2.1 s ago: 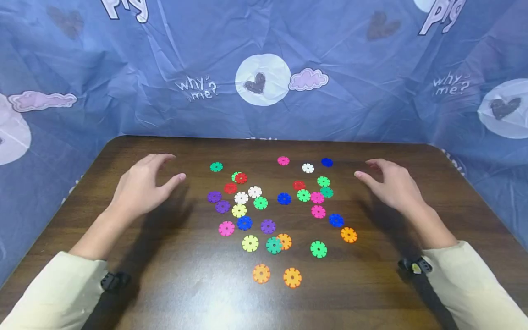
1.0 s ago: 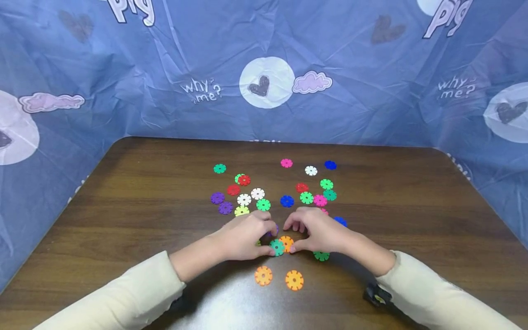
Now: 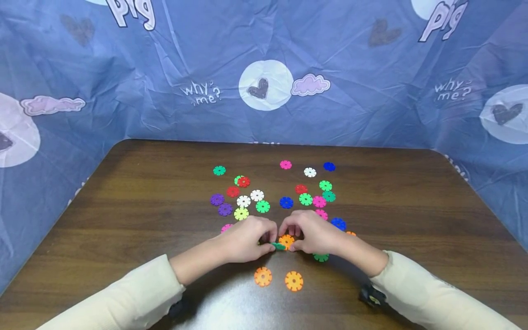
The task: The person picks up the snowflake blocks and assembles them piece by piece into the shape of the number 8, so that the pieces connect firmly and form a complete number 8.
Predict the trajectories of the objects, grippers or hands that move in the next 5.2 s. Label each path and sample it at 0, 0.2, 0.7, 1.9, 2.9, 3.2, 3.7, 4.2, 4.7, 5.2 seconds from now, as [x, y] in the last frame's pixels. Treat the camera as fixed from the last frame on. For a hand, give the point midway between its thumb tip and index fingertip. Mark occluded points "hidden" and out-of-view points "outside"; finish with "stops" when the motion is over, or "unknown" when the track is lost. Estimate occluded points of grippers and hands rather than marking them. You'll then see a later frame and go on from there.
teal snowflake block: [279, 247] [279, 244] [268, 221] [269, 215] [266, 233] [259, 230] [256, 227] [257, 226] [259, 227] [266, 220]
orange snowflake block: [286, 242] [289, 241] [286, 220] [279, 212] [276, 224] [268, 221] [265, 220] [267, 220] [270, 222] [272, 211]
green snowflake block: [321, 257] [321, 257] [321, 257] [321, 257] [321, 257] [319, 254] [308, 245] [284, 217] [283, 221] [280, 203]
left hand: [271, 243] [269, 240] [263, 218] [266, 210] [263, 225] [257, 222] [254, 219] [256, 218] [259, 219] [263, 213]
right hand: [282, 240] [285, 239] [284, 217] [277, 213] [290, 229] [310, 246] [303, 239] [281, 212] [278, 215] [285, 200]

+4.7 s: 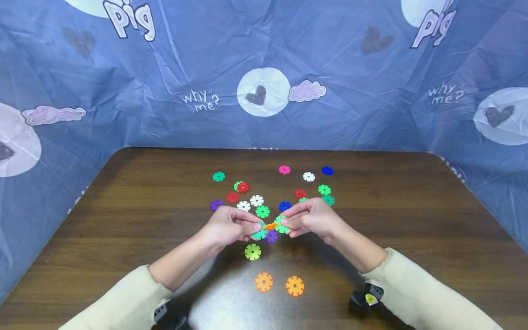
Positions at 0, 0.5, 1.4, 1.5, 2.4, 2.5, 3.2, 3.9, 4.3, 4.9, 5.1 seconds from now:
teal snowflake block: [259, 231] [265, 224] [258, 248] [258, 248] [247, 242] [246, 242] [248, 238] [252, 239] stops
orange snowflake block: [270, 226] [272, 215] [262, 238] [262, 237] [252, 230] [251, 229] [252, 227] [257, 227] stops
green snowflake block: [282, 225] [279, 207] [269, 226] [268, 225] [258, 220] [257, 220] [257, 217] [262, 217] stops
orange snowflake block: [295, 286] [295, 286] [295, 286] [295, 286] [294, 285] [293, 279] [291, 262] [276, 214] [275, 213] [271, 212] [273, 209]
left hand: [259, 223] [262, 217] [261, 218] [261, 219] [254, 215] [254, 214] [253, 212] [258, 212] stops
right hand: [278, 219] [284, 204] [269, 219] [268, 219] [286, 278] [287, 273] [285, 257] [274, 210] [274, 209] [271, 210] [273, 205]

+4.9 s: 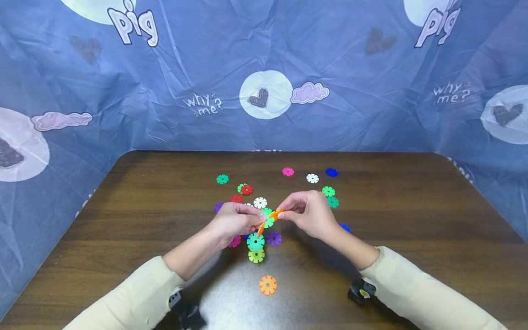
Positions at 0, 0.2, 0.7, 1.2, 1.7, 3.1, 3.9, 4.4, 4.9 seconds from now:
teal snowflake block: [256, 241] [258, 240] [267, 247] [255, 247] [252, 244] [274, 250] [278, 271] [262, 272] [247, 269]
orange snowflake block: [261, 229] [262, 227] [267, 235] [254, 235] [252, 232] [271, 237] [270, 261] [256, 261] [241, 259]
green snowflake block: [267, 219] [269, 217] [266, 223] [252, 223] [253, 221] [267, 225] [262, 248] [248, 249] [233, 247]
orange snowflake block: [274, 214] [276, 211] [272, 213] [258, 213] [261, 212] [272, 215] [265, 235] [251, 235] [237, 233]
purple snowflake block: [274, 238] [274, 238] [274, 238] [275, 242] [276, 207] [277, 206] [269, 224] [255, 224] [240, 224]
left hand: [263, 214] [265, 212] [264, 217] [250, 215] [251, 213] [263, 216] [263, 219] [252, 219] [238, 218]
right hand: [274, 212] [276, 207] [271, 210] [272, 238] [274, 203] [276, 199] [267, 215] [268, 227] [264, 275]

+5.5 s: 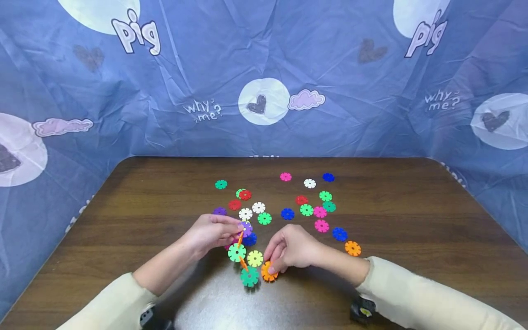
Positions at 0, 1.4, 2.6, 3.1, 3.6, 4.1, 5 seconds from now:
teal snowflake block: [250, 276] [267, 276] [275, 274] [273, 276] [266, 276] [264, 279] [262, 289]
orange snowflake block: [243, 265] [262, 265] [267, 265] [266, 267] [260, 265] [258, 267] [257, 275]
green snowflake block: [237, 252] [255, 251] [257, 254] [256, 256] [252, 252] [251, 253] [253, 261]
orange snowflake block: [241, 239] [260, 238] [257, 242] [257, 243] [255, 240] [256, 240] [258, 247]
purple snowflake block: [245, 229] [265, 228] [260, 231] [260, 232] [260, 230] [262, 231] [265, 238]
orange snowflake block: [269, 271] [272, 221] [267, 221] [267, 222] [269, 221] [271, 224] [274, 231]
orange snowflake block: [353, 248] hidden [352, 248] [353, 247] [312, 231] [287, 218] [285, 227]
left hand: [242, 223] [262, 221] [257, 223] [257, 223] [258, 222] [259, 223] [262, 229]
right hand: [266, 262] [270, 218] [340, 236] [344, 242] [305, 226] [282, 214] [281, 222]

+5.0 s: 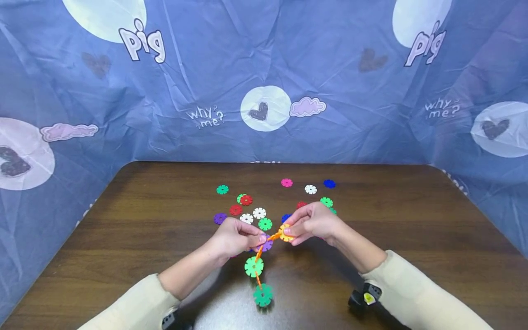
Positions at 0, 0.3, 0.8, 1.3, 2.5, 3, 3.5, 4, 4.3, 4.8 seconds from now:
teal snowflake block: [263, 295] [255, 296] [294, 279] [308, 288] [314, 289] [312, 288] [312, 288] [313, 285] [310, 288] [307, 294]
orange snowflake block: [258, 280] [253, 282] [285, 271] [300, 285] [303, 289] [301, 288] [301, 288] [301, 286] [299, 288] [297, 293]
green snowflake block: [254, 267] [250, 267] [274, 262] [288, 282] [290, 288] [288, 286] [287, 286] [288, 285] [286, 288] [284, 291]
orange snowflake block: [259, 253] [256, 255] [272, 249] [282, 271] [281, 278] [280, 276] [278, 276] [279, 276] [277, 278] [275, 279]
purple snowflake block: [266, 244] [265, 246] [271, 237] [274, 259] [273, 267] [272, 266] [270, 267] stops
orange snowflake block: [275, 237] [275, 240] [275, 227] [275, 247] [272, 255] stops
orange snowflake block: [286, 233] [285, 237] [282, 217] [276, 234] [273, 242] stops
blue snowflake block: [341, 240] [341, 240] [341, 240] [341, 240] [341, 240] [340, 239] [334, 239] [301, 239] [289, 234] [284, 234]
right hand: [282, 227] [280, 231] [283, 214] [277, 228] [305, 217] [332, 235] [326, 234] [296, 233] [286, 228] [281, 230]

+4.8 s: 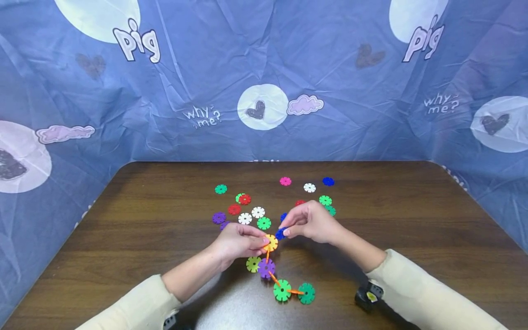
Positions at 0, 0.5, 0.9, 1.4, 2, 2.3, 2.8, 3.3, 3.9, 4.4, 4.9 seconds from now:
teal snowflake block: [306, 293] [305, 302] [320, 286] [324, 276] [320, 278] [320, 279] [318, 282] [317, 286] [317, 296] [318, 301] [319, 294]
orange snowflake block: [295, 292] [293, 297] [311, 285] [314, 281] [310, 282] [308, 282] [307, 286] [306, 289] [305, 296] [307, 301] [310, 294]
green snowflake block: [282, 291] [280, 293] [298, 286] [302, 285] [297, 286] [296, 285] [295, 289] [293, 291] [292, 297] [292, 300] [295, 293]
orange snowflake block: [274, 279] [273, 280] [288, 276] [290, 280] [286, 279] [284, 279] [284, 281] [282, 283] [281, 287] [282, 290] [285, 282]
purple snowflake block: [266, 269] [266, 269] [278, 269] [280, 274] [277, 273] [275, 272] [274, 274] [273, 274] [272, 277] [273, 280] [277, 273]
orange snowflake block: [268, 256] [268, 255] [275, 256] [276, 261] [273, 260] [273, 259] [272, 261] [272, 262] [272, 264] [273, 266] [276, 260]
orange snowflake block: [271, 243] [271, 243] [274, 243] [274, 249] [272, 247] [271, 247] [271, 247] [272, 249] [272, 252] [273, 254] [275, 247]
pink snowflake block: [321, 231] [321, 231] [321, 231] [321, 231] [321, 231] [323, 235] [298, 232] [289, 229] [292, 232] [290, 236] [291, 231]
right hand: [279, 229] [275, 232] [275, 229] [275, 231] [313, 226] [316, 231] [295, 226] [285, 223] [286, 227] [283, 230] [283, 223]

